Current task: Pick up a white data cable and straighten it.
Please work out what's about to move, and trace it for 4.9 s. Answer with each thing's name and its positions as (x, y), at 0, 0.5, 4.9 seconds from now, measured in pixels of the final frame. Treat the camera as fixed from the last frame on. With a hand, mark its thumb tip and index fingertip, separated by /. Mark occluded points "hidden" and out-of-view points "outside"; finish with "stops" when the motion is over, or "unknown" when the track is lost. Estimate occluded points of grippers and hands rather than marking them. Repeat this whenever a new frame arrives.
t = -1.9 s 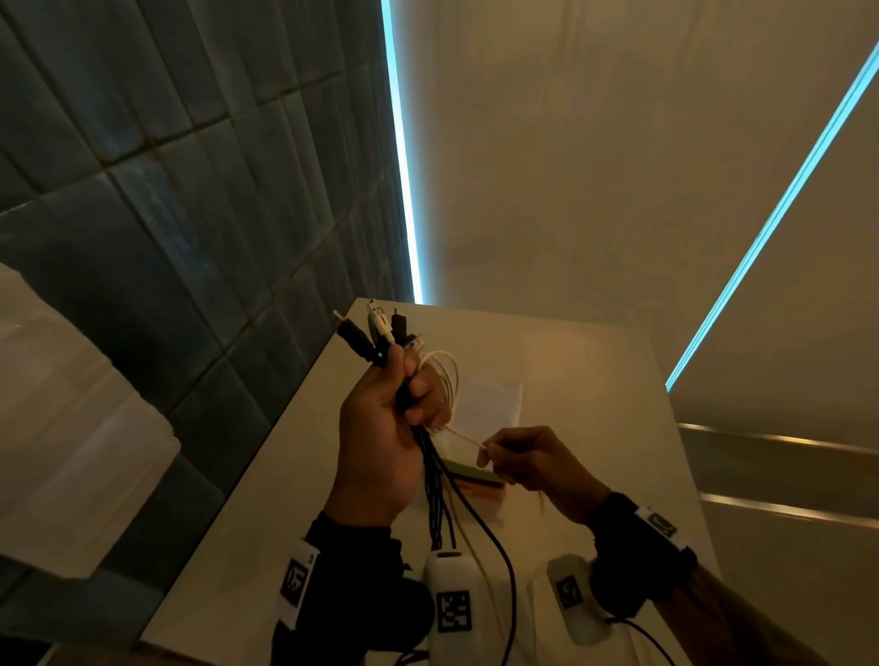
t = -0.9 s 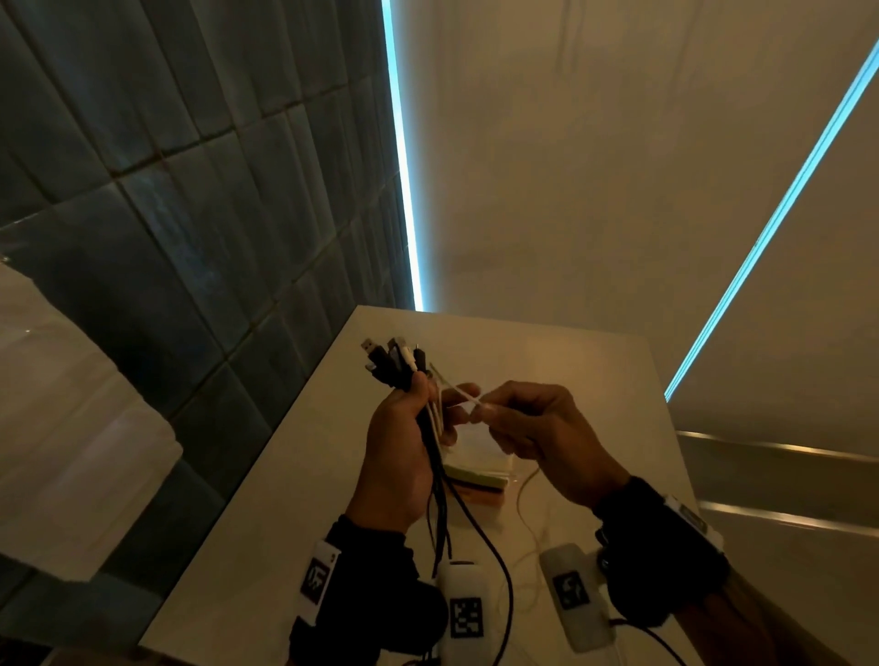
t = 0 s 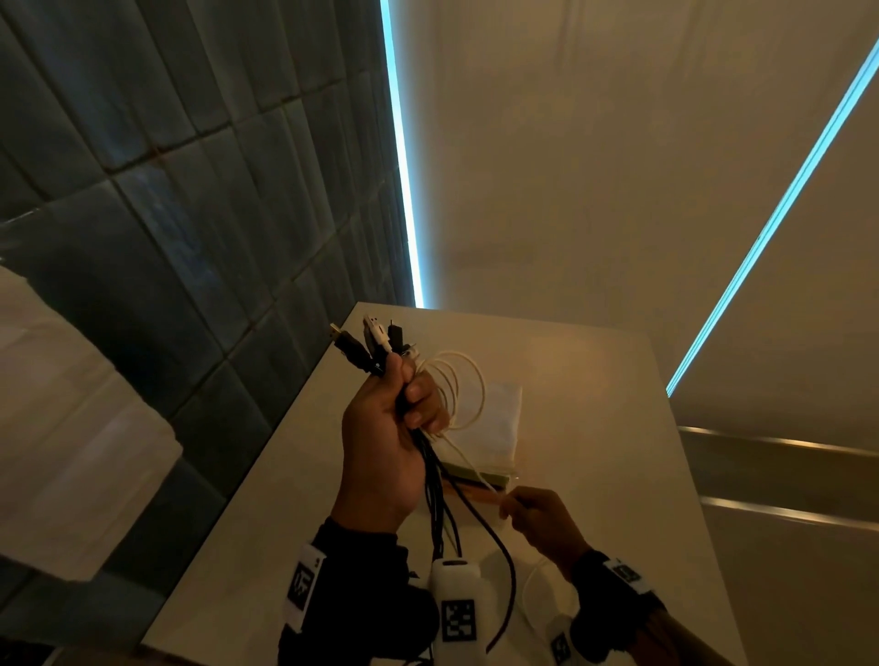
bundle of black and white data cables: (405, 401) (442, 399) hidden
left hand: (398, 356)/(408, 379) (445, 361)/(465, 373) unknown
right hand: (507, 502)/(504, 521) (503, 448)/(503, 455) unknown

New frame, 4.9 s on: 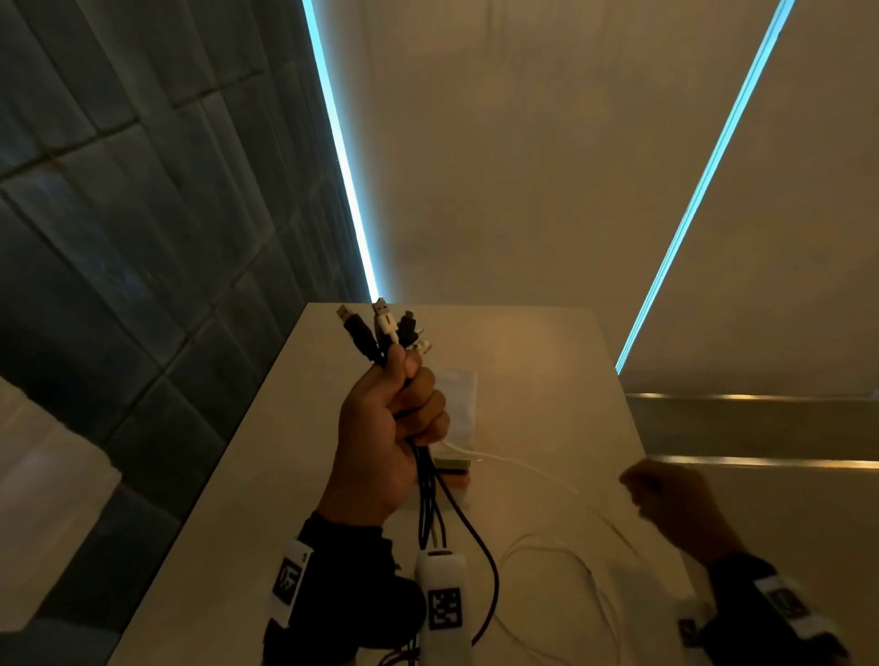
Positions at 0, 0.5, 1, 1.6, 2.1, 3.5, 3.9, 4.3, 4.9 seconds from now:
bundle of black and white data cables: hidden (405, 401) (403, 399) (437, 405) (371, 386) (391, 396) (376, 398) (357, 407) (454, 402)
white data cable: (556, 551) (549, 543) (567, 570) (535, 520) (517, 485) (478, 464) (527, 458) (540, 476) (524, 448)

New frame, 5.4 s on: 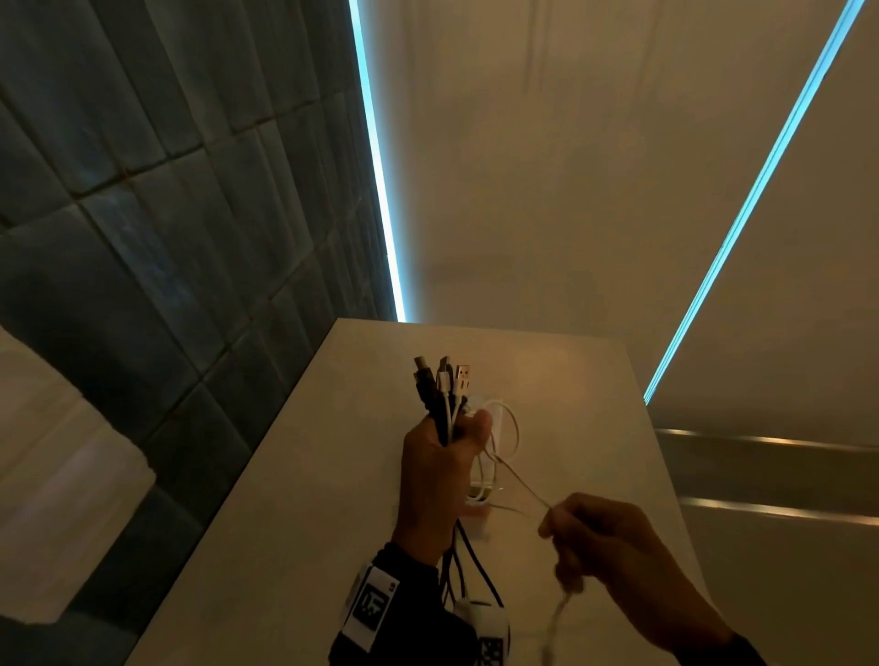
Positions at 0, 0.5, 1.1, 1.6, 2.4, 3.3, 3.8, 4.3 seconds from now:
bundle of black and white data cables: (448, 433) (504, 456) (471, 443) (478, 450) (490, 480) (498, 473) (384, 445) (435, 415)
white data cable: (536, 497) (562, 500) (565, 465) (572, 464) (598, 486) (563, 520) (510, 520) (514, 496)
left hand: (482, 413)/(476, 444) (542, 465)/(534, 481) (510, 433)/(513, 461) (520, 437)/(510, 468) (533, 488)/(528, 510) (516, 505)/(491, 505) (431, 442)/(415, 446) (429, 379)/(455, 400)
right hand: (550, 519)/(541, 535) (542, 454)/(529, 460) (574, 455)/(578, 467) (573, 463)/(593, 470) (610, 486)/(570, 480) (580, 461)/(571, 487) (750, 482)/(709, 480) (650, 481)/(608, 466)

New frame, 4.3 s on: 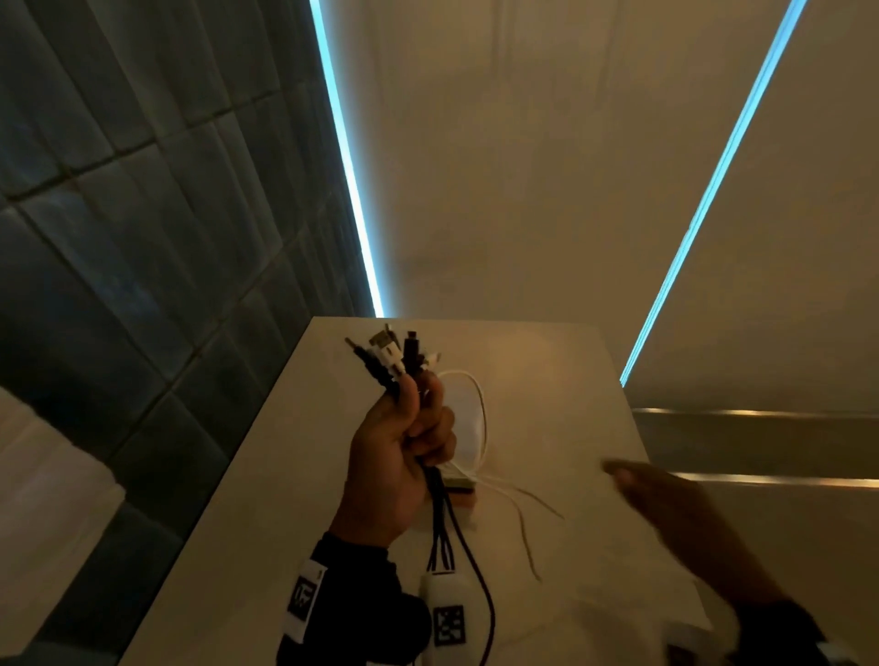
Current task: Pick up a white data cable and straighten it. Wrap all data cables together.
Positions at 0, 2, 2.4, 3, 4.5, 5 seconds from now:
bundle of black and white data cables: (412, 412) (384, 312) (509, 366) (421, 403) (475, 422) (461, 408)
left hand: (403, 375)/(431, 395) (364, 241)/(360, 244) (490, 281)/(509, 311) (423, 314)/(432, 335) (490, 381)/(475, 432) (462, 359)/(476, 406)
right hand: (626, 463)/(586, 450) (835, 619)/(782, 660) (731, 446)/(643, 414) (552, 521)/(544, 590) (576, 414)/(558, 399) (480, 465)/(491, 460)

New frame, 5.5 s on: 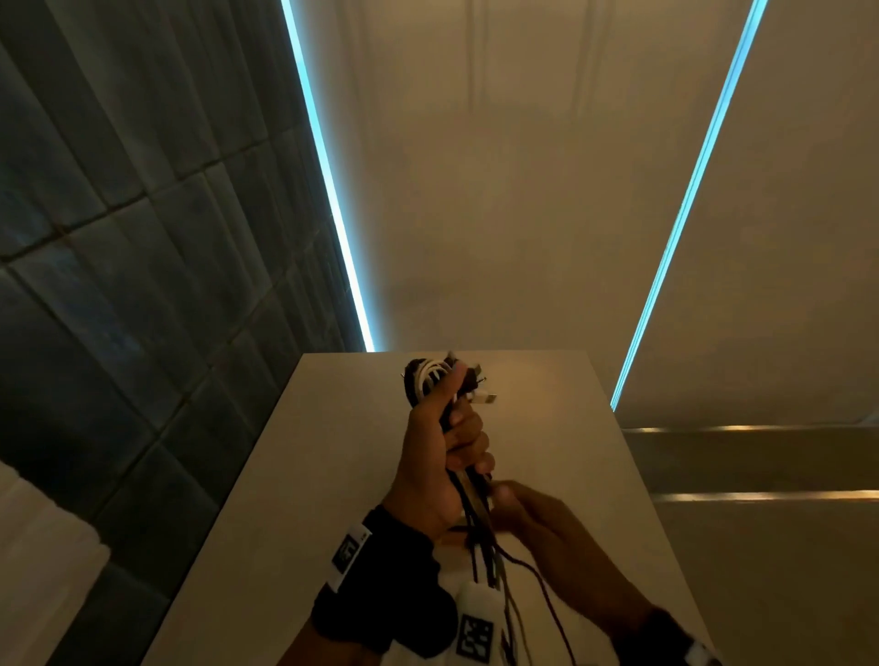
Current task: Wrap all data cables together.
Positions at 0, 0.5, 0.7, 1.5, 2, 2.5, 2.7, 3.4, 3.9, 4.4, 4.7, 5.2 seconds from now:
bundle of black and white data cables: (450, 428) (385, 448) (420, 480) (481, 502) (418, 476) (444, 457) (418, 442) (417, 429) (427, 501) (459, 500) (452, 517) (434, 494)
left hand: (461, 370)/(449, 422) (388, 358)/(377, 417) (444, 409)/(425, 464) (513, 479)/(525, 484) (439, 412)/(434, 454) (473, 413)/(474, 446) (422, 390)/(431, 410) (415, 361)/(439, 384) (470, 476)/(480, 487) (509, 501)/(512, 470) (504, 492)/(482, 513) (464, 439)/(453, 480)
right hand: (501, 497)/(476, 517) (544, 580)/(563, 608) (582, 494)/(599, 531) (501, 411)/(512, 433) (580, 441)/(563, 462) (469, 511)/(451, 480) (459, 526)/(464, 513) (483, 544)/(504, 589) (554, 524)/(565, 532) (492, 444)/(499, 441) (507, 461)/(527, 477) (537, 436)/(516, 455)

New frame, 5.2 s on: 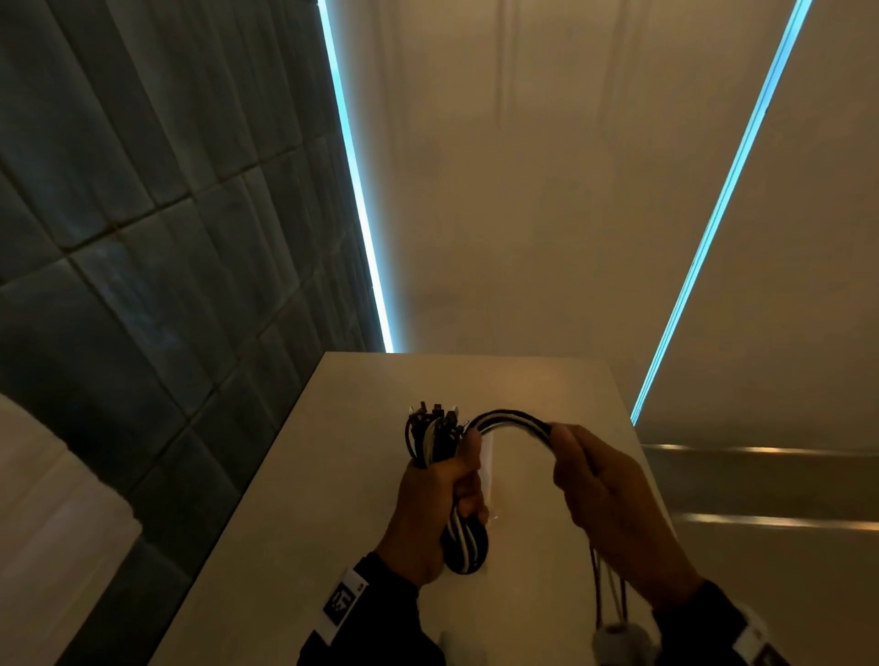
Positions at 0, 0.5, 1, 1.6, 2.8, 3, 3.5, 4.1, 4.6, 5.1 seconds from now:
bundle of black and white data cables: (450, 488) (453, 461) (426, 449) (460, 475) (467, 503) (465, 494) (421, 459) (462, 466) (484, 522) (469, 529)
left hand: (482, 436)/(469, 475) (480, 417)/(500, 434) (435, 402)/(427, 421) (495, 434)/(495, 453) (504, 452)/(485, 481) (479, 429)/(495, 455) (430, 411)/(437, 433) (478, 405)/(484, 425) (525, 477)/(535, 486) (523, 521)/(510, 523)
right hand: (554, 436)/(532, 455) (485, 482)/(480, 423) (496, 509)/(464, 527) (496, 511)/(520, 531) (525, 391)/(520, 420) (491, 439)/(490, 458) (482, 472)/(489, 487) (521, 539)/(541, 573) (514, 466)/(526, 453) (540, 446)/(537, 460)

